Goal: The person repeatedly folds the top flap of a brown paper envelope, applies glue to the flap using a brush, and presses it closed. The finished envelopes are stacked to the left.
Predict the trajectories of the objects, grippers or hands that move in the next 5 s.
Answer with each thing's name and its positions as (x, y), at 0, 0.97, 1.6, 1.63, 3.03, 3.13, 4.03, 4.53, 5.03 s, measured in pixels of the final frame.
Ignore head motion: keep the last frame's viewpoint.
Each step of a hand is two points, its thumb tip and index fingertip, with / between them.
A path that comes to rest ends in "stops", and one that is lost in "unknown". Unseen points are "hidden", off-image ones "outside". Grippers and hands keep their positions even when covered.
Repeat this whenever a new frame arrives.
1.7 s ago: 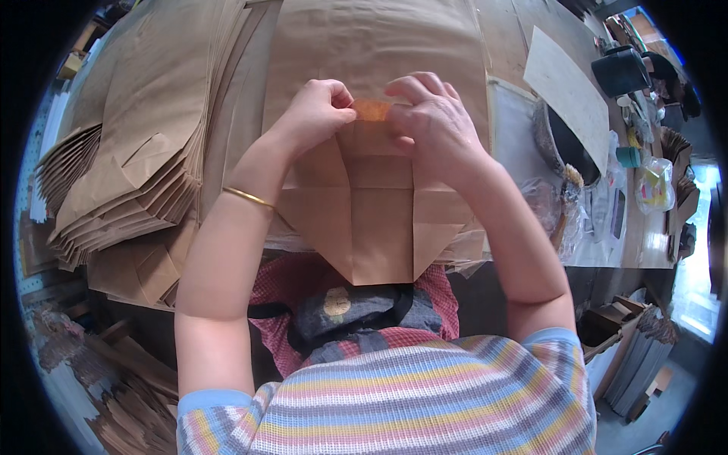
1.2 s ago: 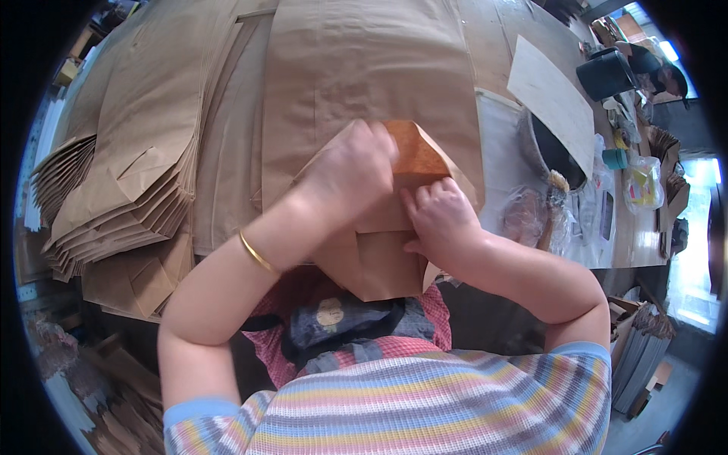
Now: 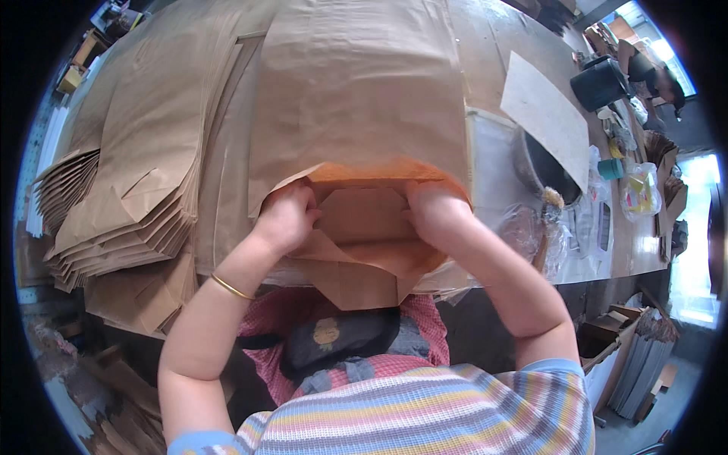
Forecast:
brown paper envelope: (362, 136) (371, 127) (361, 140) (357, 143) (355, 149) (356, 150) (360, 141) (352, 157) (351, 159)
wooden-handled glue brush: (547, 230) (584, 187) (474, 218) (439, 218) (455, 190) (428, 213) (475, 141) (402, 149) (388, 160)
left hand: (315, 216)/(308, 209) (290, 272)/(294, 226) (325, 257)/(315, 165) (326, 259)/(315, 166) (315, 226)/(309, 222) (317, 215)/(311, 213) (327, 201)/(328, 202) (284, 199)/(271, 165) (323, 246)/(324, 202)
right hand: (409, 217)/(419, 208) (581, 183)/(578, 182) (496, 203)/(477, 204) (449, 200)/(436, 204) (454, 191)/(447, 187) (437, 205)/(431, 204) (492, 163)/(473, 143) (433, 153)/(407, 140) (417, 159)/(394, 150)

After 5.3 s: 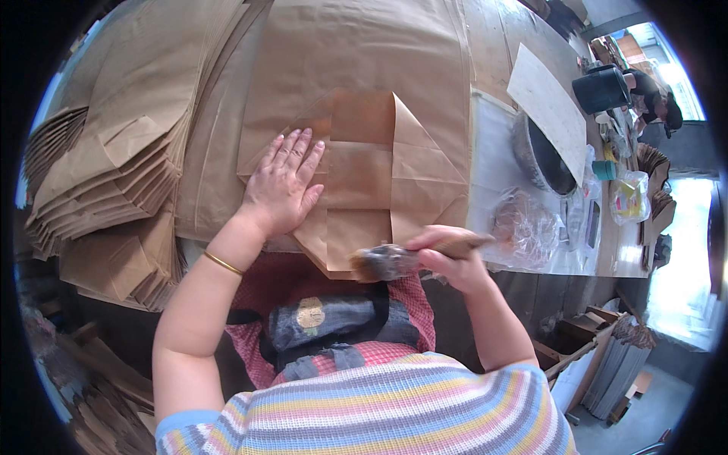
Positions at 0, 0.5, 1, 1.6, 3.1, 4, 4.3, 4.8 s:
brown paper envelope: (358, 114) (360, 122) (350, 116) (359, 119) (367, 94) (362, 110) stops
wooden-handled glue brush: (415, 255) (394, 303) (327, 296) (410, 287) (562, 217) (547, 207) stops
left hand: (315, 186)/(318, 141) (318, 182)/(318, 140) (313, 162)/(319, 141) (308, 164)/(316, 141) (292, 168)/(293, 152) (283, 193)/(299, 169) (292, 212)/(316, 193) (293, 206)/(286, 204)
right hand: (416, 248)/(407, 241) (400, 305)/(391, 290) (361, 295)/(345, 277) (408, 282)/(404, 269) (538, 233)/(540, 215) (426, 205)/(409, 178) (435, 228)/(419, 196) (416, 214)/(422, 211)

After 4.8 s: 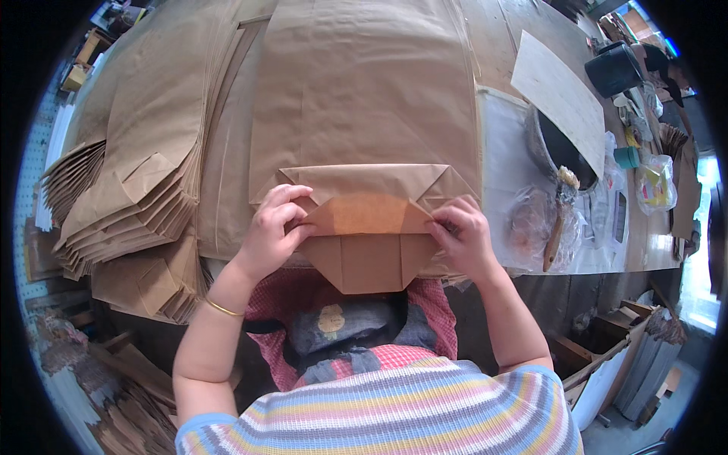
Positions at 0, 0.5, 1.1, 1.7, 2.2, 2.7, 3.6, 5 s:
brown paper envelope: (366, 123) (366, 127) (360, 116) (359, 112) (359, 113) (344, 79) (157, 120) (151, 115)
brown paper envelope: (371, 265) (371, 265) (371, 265) (371, 265) (371, 265) (371, 265) (371, 265) (367, 107)
left hand: (307, 224)/(299, 222) (333, 176)/(304, 180) (337, 231)/(317, 167) (342, 229)/(288, 169) (351, 233)/(334, 165) (370, 188)/(370, 164) (145, 215)/(148, 173) (317, 217)/(304, 160)
right hand: (429, 224)/(435, 220) (403, 180)/(426, 189) (360, 229)/(376, 169) (335, 209)/(352, 150) (360, 231)/(378, 169) (423, 203)/(444, 152) (432, 231)/(425, 198) (414, 206)/(420, 157)

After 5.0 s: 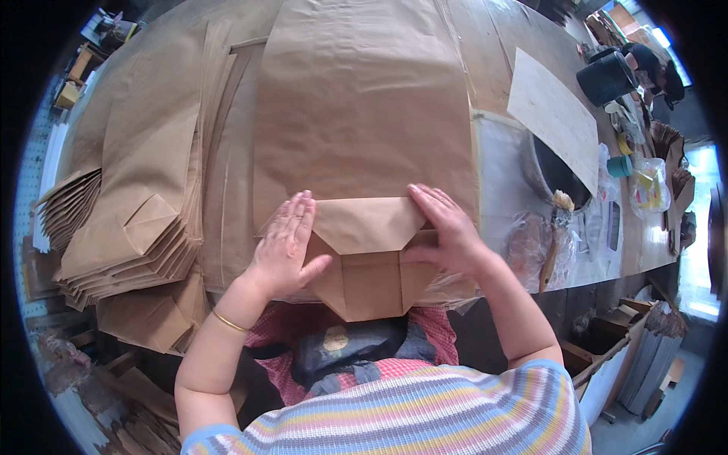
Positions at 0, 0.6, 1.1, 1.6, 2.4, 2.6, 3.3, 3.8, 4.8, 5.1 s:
brown paper envelope: (366, 142) (379, 145) (366, 145) (358, 153) (357, 149) (359, 150) (381, 130) (388, 127) (348, 154) (351, 157)
wooden-handled glue brush: (556, 237) (556, 237) (556, 237) (556, 237) (556, 237) (556, 237) (577, 246) (599, 198) (368, 235) (429, 232)
left hand: (320, 249)/(305, 194) (321, 195)/(319, 175) (329, 169)/(333, 160) (343, 163)/(339, 154) (303, 241)/(317, 218) (306, 249)/(319, 230) (311, 269)/(317, 223) (312, 274)/(305, 204) (345, 276)/(331, 183) (346, 271)/(329, 192)
right hand: (414, 236)/(419, 187) (400, 212)/(399, 200) (334, 224)/(345, 220) (392, 273)/(392, 247) (439, 261)/(425, 245) (424, 239)/(428, 231) (562, 255)/(562, 240) (589, 193)/(586, 189) (374, 220)/(374, 221) (436, 219)/(437, 220)

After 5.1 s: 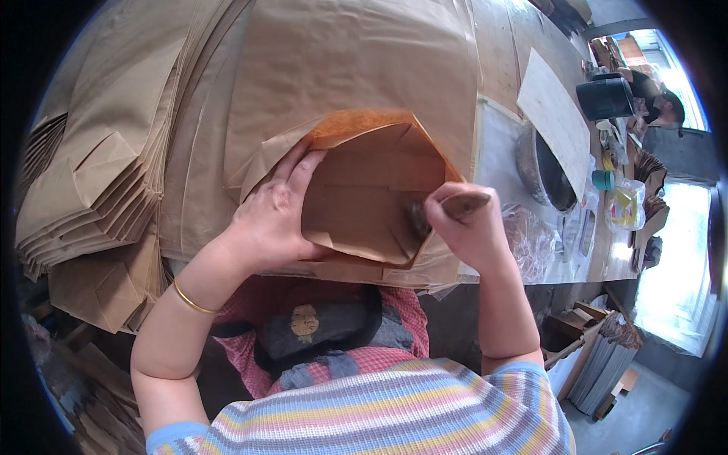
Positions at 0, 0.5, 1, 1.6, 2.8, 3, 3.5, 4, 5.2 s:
brown paper envelope: (355, 116) (351, 117) (353, 119) (353, 114) (355, 118) (359, 115) (356, 125) (349, 122) (356, 99)
wooden-handled glue brush: (441, 210) (373, 200) (415, 196) (469, 200) (396, 127) (382, 251) (401, 316) (344, 303) (433, 101)
left hand: (326, 244)/(319, 152) (296, 236)/(290, 202) (307, 180)/(297, 174) (299, 171)/(301, 168) (309, 197)/(310, 150) (312, 202)/(315, 154) (312, 195)/(314, 148) (308, 171)/(314, 147) (302, 185)/(310, 157)
right hand: (436, 198)/(436, 199) (377, 209)/(363, 189) (389, 186)/(387, 191) (482, 190)/(469, 178) (409, 145)/(381, 136) (392, 241)/(375, 238) (400, 321)/(393, 305) (356, 307)/(338, 290) (422, 97)/(421, 99)

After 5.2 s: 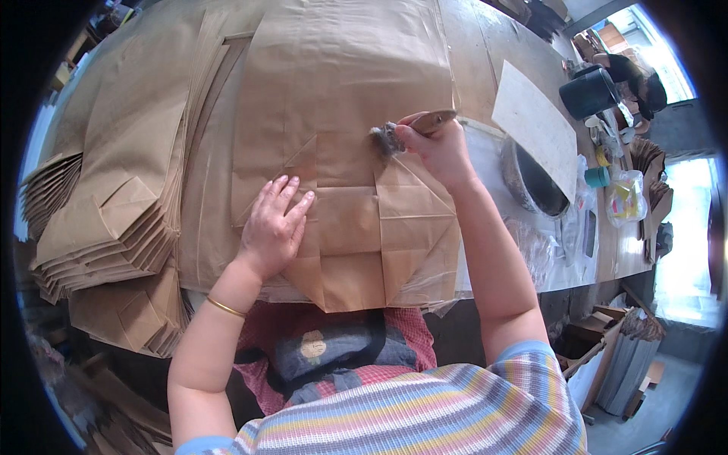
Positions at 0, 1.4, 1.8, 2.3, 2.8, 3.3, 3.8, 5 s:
brown paper envelope: (344, 136) (348, 134) (345, 155) (346, 163) (348, 147) (349, 148) (349, 139) (278, 65)
wooden-handled glue brush: (409, 131) (532, 242) stops
left hand: (302, 218)/(308, 193) (269, 191)/(273, 182) (274, 229)/(290, 201) (284, 273)/(302, 261) (297, 230)/(287, 233) (316, 199)/(285, 207) (327, 259)/(307, 193) (264, 184)/(258, 170)
right hand: (401, 128)/(402, 129) (412, 186)/(410, 182) (417, 244)/(396, 222) (411, 286)/(398, 261) (398, 235)/(405, 231) (377, 203)/(400, 213) (353, 264)/(376, 207) (385, 253)/(382, 227)

